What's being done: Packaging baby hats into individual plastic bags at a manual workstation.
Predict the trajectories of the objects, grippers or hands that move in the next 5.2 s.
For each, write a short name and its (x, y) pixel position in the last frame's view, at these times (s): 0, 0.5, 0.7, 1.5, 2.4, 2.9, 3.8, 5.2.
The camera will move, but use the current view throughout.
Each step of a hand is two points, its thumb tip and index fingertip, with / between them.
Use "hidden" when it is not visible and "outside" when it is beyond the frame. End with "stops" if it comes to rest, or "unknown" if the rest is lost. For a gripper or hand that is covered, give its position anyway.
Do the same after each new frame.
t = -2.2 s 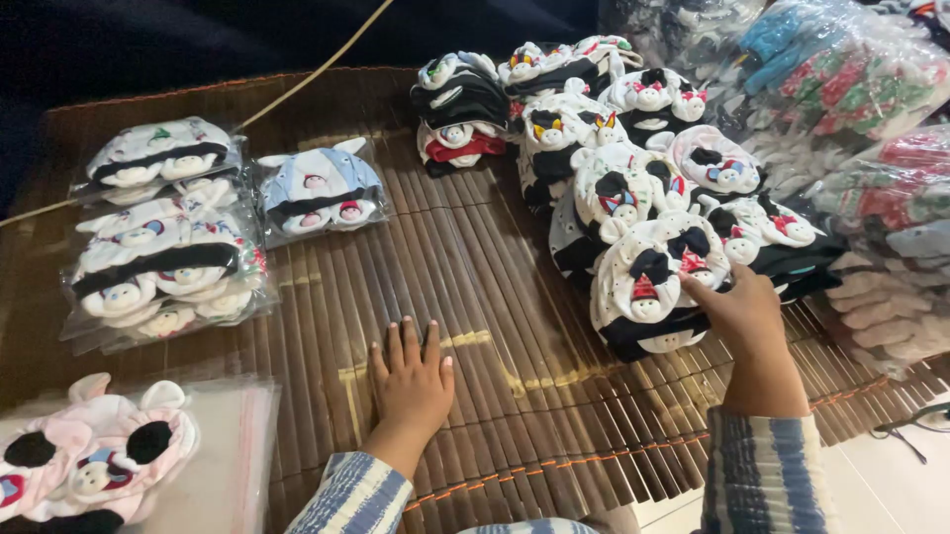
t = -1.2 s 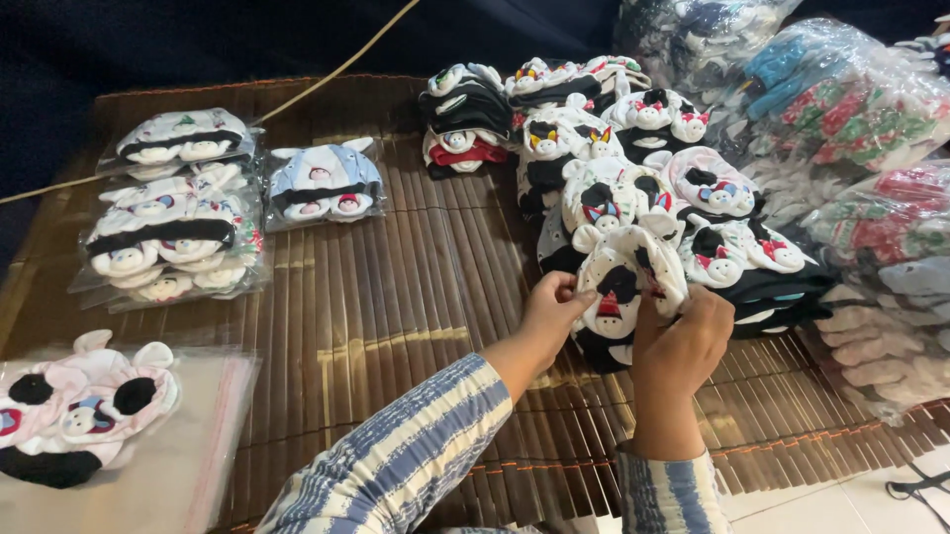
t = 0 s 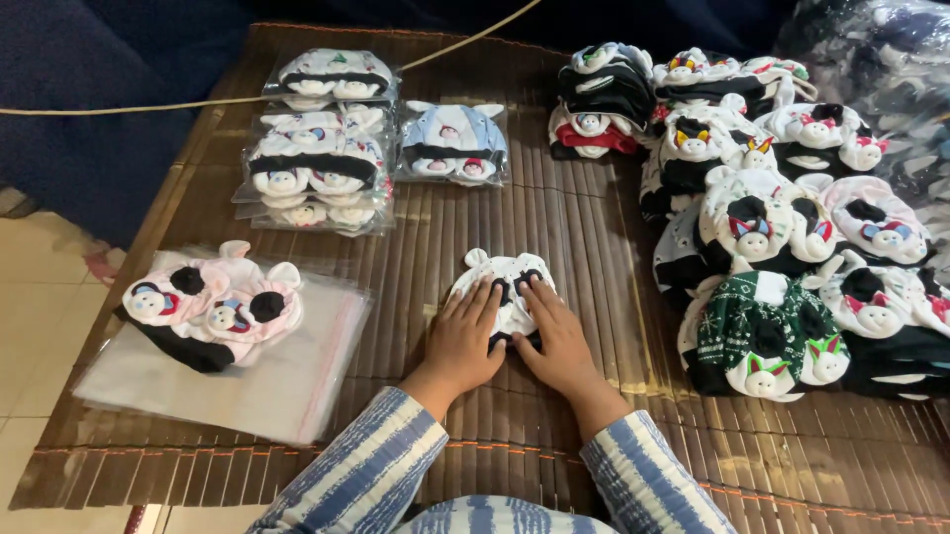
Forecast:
white baby hat with ears and navy brim: (505, 294) (500, 300) (500, 300) (500, 300) (510, 290) (522, 279) (519, 285) (521, 288)
white baby bootie with red-hatted face: (487, 304) (425, 278) (403, 260) (424, 283) stops
white baby bootie with red-hatted face: (525, 297) (539, 283) (589, 275) (574, 281) (598, 284) (513, 312) hidden (547, 328)
left hand: (503, 341)/(500, 284) (420, 277)/(412, 268) (412, 290)/(395, 254) (494, 340)/(507, 294) (507, 305)/(506, 289) (502, 276)/(505, 265) (517, 298)/(521, 296) (488, 322)/(490, 303)
right hand: (514, 335)/(521, 283) (554, 303)/(547, 284) (598, 287)/(599, 267) (563, 323)/(557, 288) (609, 294)/(615, 270) (512, 343)/(489, 318) (527, 334)/(527, 315) (416, 314)/(418, 275)

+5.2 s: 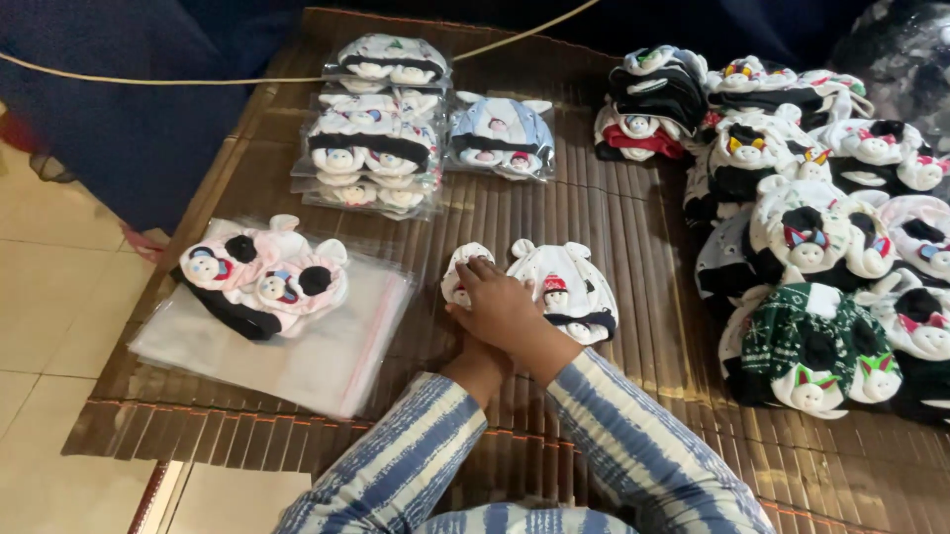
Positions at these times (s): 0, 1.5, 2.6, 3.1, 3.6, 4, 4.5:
white baby bootie with red-hatted face: (466, 274) (545, 317) hidden hidden (541, 329) (538, 325) (530, 331)
left hand: (529, 320)/(531, 302) (515, 304)/(516, 295) (523, 306)/(530, 295) (512, 311)/(525, 294) (511, 321)/(544, 316) (517, 319)/(522, 319) (506, 329)/(514, 327)
right hand: (455, 306)/(460, 267) (545, 347)/(531, 316) (513, 342)/(520, 321) (534, 338)/(525, 323) (592, 347)/(592, 320) (598, 336)/(596, 326) (605, 349)/(602, 339)

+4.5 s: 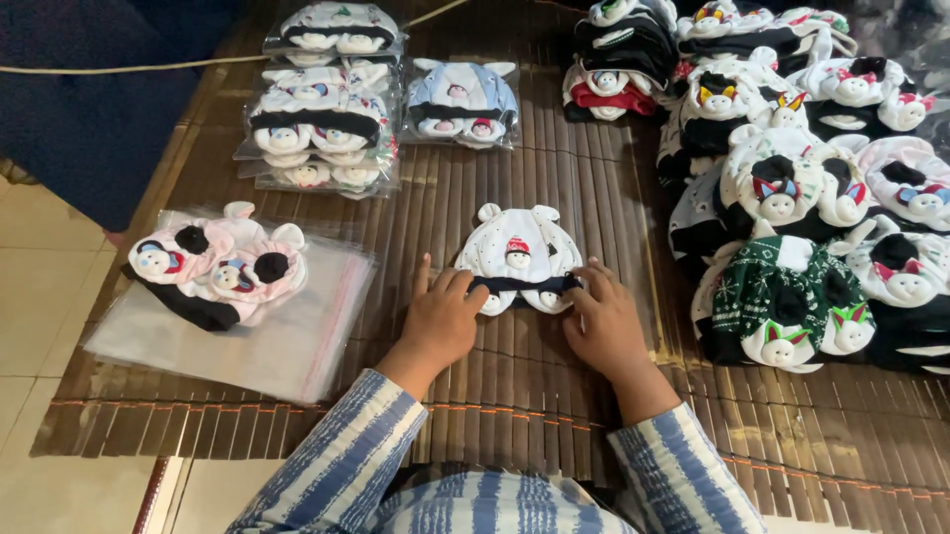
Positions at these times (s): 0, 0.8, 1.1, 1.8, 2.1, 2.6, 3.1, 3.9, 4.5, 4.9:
white baby hat with ears and navy brim: (518, 254) (514, 252) (516, 255) (535, 253) (535, 253) (535, 253) (535, 253) (535, 253) (541, 259) (573, 274)
white baby bootie with red-hatted face: (496, 298) (496, 299) (497, 300) (507, 298) (507, 298) (507, 298) (507, 298) (507, 298) (513, 306) (567, 327)
white baby bootie with red-hatted face: (546, 298) hidden hidden (563, 296) (563, 296) (563, 296) (563, 296) (563, 296) (570, 302) (616, 305)
clear plastic bag: hidden hidden hidden (240, 319) (231, 302) (255, 315) (437, 304) (483, 309) (442, 288) (431, 275)
left hand: (469, 297)/(477, 295) (507, 269)/(500, 229) (434, 285)/(422, 244) (307, 310)/(299, 313) (307, 304)/(299, 300) (308, 300)/(295, 271) (328, 314)/(307, 270) (447, 297)/(427, 269) (433, 304)/(442, 269) (480, 301)/(497, 267)
right hand: (572, 310)/(567, 300) (519, 266)/(522, 233) (530, 269)/(537, 237) (376, 305)/(368, 274) (312, 298)/(296, 288) (343, 299)/(339, 289) (519, 281)/(509, 264) (587, 275)/(598, 270) (578, 275)/(597, 263) (613, 270)/(621, 251)

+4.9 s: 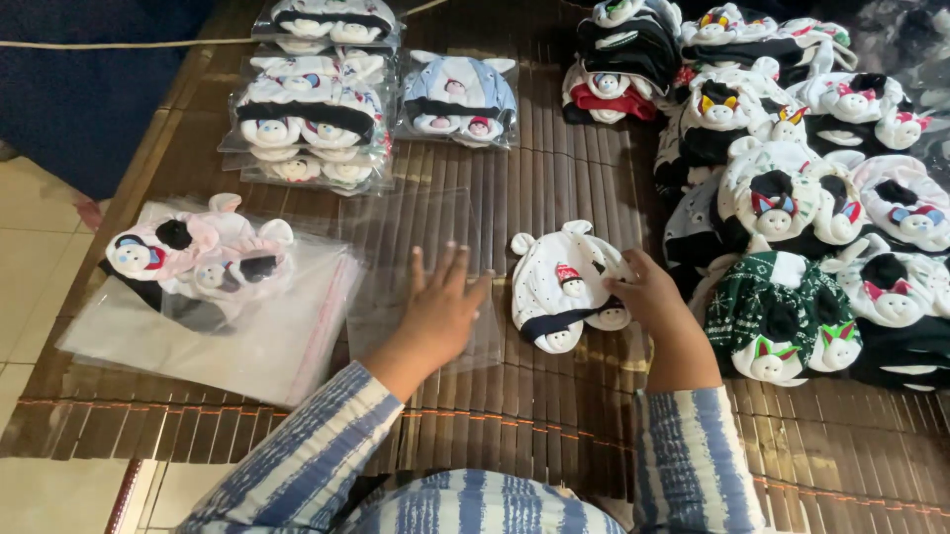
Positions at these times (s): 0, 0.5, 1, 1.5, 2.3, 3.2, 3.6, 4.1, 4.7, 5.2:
white baby hat with ears and navy brim: (566, 282) (561, 280) (544, 261) (542, 267) (580, 269) (577, 271) (628, 274) (567, 342) (593, 327) (560, 351)
clear plastic bag: (420, 282) (423, 282) (423, 282) (423, 282) (458, 292) (460, 279) (486, 248) (493, 230) (481, 236) (470, 237)
left hand: (470, 309)/(488, 275) (533, 318)/(550, 307) (547, 296)/(550, 290) (542, 308)/(536, 286) (451, 374)/(471, 342) (440, 339)/(458, 319) (473, 295)/(478, 283) (505, 285)/(495, 286) (496, 290)/(504, 285) (497, 297)/(511, 262)
right hand: (606, 280)/(615, 261) (603, 281)/(610, 255) (534, 320)/(556, 276) (550, 308)/(558, 278) (593, 302)/(606, 280) (589, 306)/(604, 282) (646, 309)/(664, 285) (595, 365)/(596, 335) (618, 345)/(624, 321) (595, 368)/(592, 341)

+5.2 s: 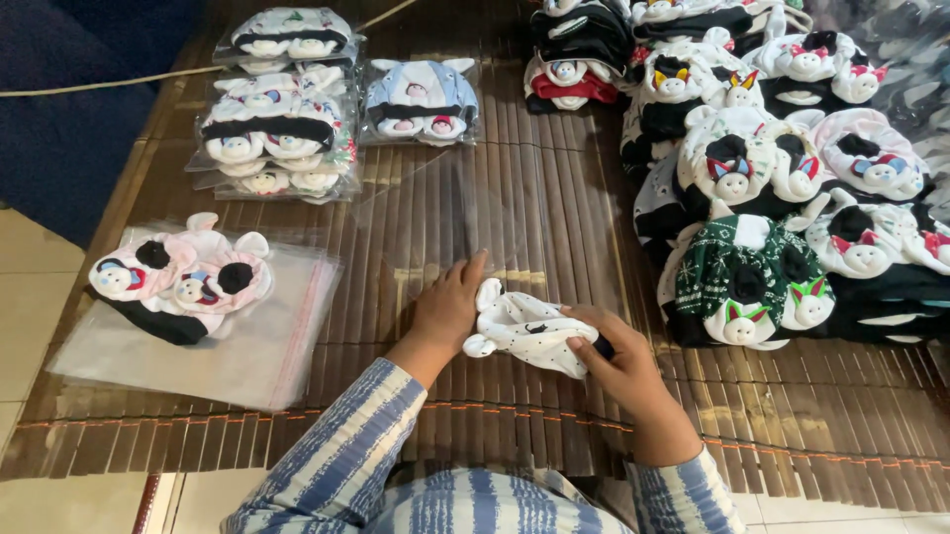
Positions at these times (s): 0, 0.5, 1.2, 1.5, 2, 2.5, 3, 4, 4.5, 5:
white baby hat with ears and navy brim: (534, 329) (545, 317) (537, 300) (532, 293) (513, 268) (486, 279) (479, 279) (501, 268) (480, 264) (486, 260)
clear plastic bag: (442, 230) (463, 230) (450, 235) (474, 246) (509, 256) (504, 273) (498, 272) (515, 275) (495, 281) (507, 293)
left hand: (475, 286)/(485, 252) (487, 289)/(527, 258) (492, 288)/(499, 268) (516, 299)/(532, 269) (576, 344)/(591, 313) (554, 324)/(563, 292) (555, 327)/(560, 295) (557, 338)/(571, 306) (569, 349)/(581, 324) (488, 301)/(469, 250)
right hand: (567, 340)/(562, 315) (573, 325)/(576, 298) (553, 326)/(561, 295) (544, 325)/(560, 298) (534, 317)/(539, 283) (513, 319)/(511, 275) (528, 330)/(522, 291) (517, 336)/(500, 299) (496, 330)/(472, 303) (568, 372)/(545, 347)

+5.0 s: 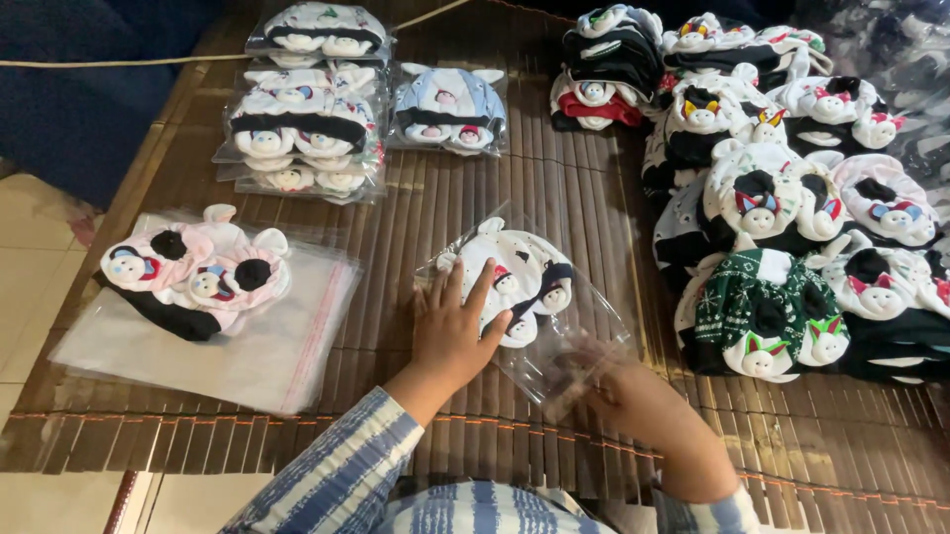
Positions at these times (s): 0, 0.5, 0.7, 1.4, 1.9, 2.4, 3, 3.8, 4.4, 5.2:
white baby bootie with red-hatted face: (518, 329) (510, 332) (509, 331) (505, 328) (489, 330) (484, 337) (484, 337) (476, 328) stops
white baby bootie with red-hatted face: (554, 297) (550, 298) (549, 298) (550, 300) (538, 317) hidden hidden (533, 319) stops
clear plastic bag: (527, 309) (523, 307) (522, 310) (517, 309) (511, 312) (493, 316) (493, 316) (507, 316) stops
left hand: (507, 316)/(492, 263) (439, 297)/(417, 270) (443, 310)/(412, 268) (445, 310)/(419, 265) (471, 268)/(464, 228) (491, 280)/(481, 236) (491, 279)/(483, 236) (436, 307)/(428, 297) (438, 333)/(424, 309) (436, 347)/(432, 338)
right hand: (585, 393)/(563, 366) (614, 305)/(616, 307) (603, 308)/(603, 311) (607, 318)/(604, 321) (572, 286)/(583, 274) (500, 272)/(498, 237) (498, 272)/(496, 239) (582, 313)/(583, 312) (573, 329)/(575, 329) (573, 344)/(574, 344)

